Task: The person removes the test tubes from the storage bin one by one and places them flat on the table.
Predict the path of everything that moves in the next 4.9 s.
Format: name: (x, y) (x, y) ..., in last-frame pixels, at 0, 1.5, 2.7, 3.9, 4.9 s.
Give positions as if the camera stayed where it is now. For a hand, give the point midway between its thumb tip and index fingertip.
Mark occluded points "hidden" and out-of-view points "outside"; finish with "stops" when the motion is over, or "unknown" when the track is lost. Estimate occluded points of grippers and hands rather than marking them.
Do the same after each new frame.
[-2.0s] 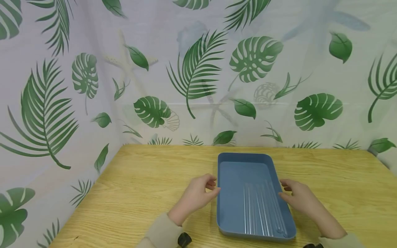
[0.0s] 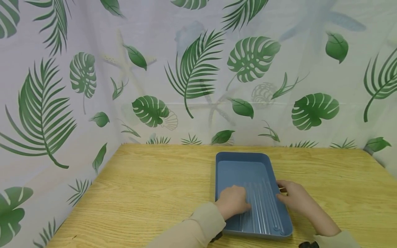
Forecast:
clear glass test tube: (244, 207) (239, 193) (218, 179) (205, 184) (206, 191)
left hand: (247, 199) (244, 184) (223, 167) (212, 176) (211, 182)

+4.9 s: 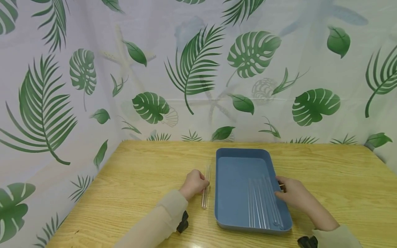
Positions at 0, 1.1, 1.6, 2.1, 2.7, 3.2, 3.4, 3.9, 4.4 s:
left hand: (212, 178) (211, 181) (211, 180) (211, 181) (211, 181) (213, 172) (216, 171) (224, 171) (228, 171)

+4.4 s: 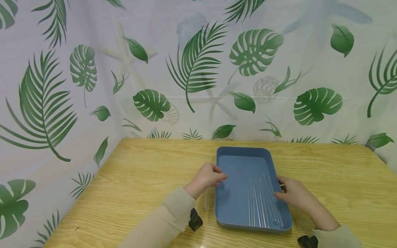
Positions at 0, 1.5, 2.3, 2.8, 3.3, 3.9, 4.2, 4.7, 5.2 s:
left hand: (229, 170) (252, 189) (255, 188) (255, 188) (256, 190) (258, 194) (258, 195) (258, 196) (256, 192)

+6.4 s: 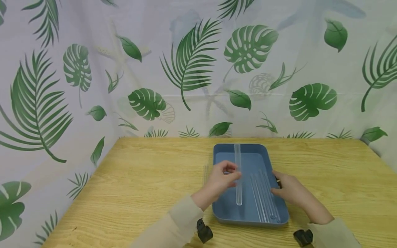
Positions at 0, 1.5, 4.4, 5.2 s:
clear glass test tube: (238, 175) (193, 180) (193, 185) (194, 187)
left hand: (243, 167) (201, 173) (201, 177) (202, 177)

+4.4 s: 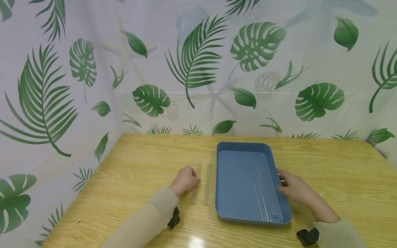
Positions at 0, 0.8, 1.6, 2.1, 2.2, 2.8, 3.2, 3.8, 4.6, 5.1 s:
left hand: (204, 176) (205, 175) (205, 175) (204, 174) (204, 174) (203, 173) (204, 169) (219, 166) (235, 167) (243, 170)

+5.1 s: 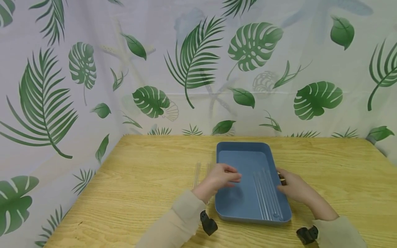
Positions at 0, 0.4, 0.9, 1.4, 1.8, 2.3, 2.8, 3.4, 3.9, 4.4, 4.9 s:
left hand: (242, 169) (247, 174) (252, 180) (258, 184) (260, 185) (262, 185) (261, 183) (263, 184) stops

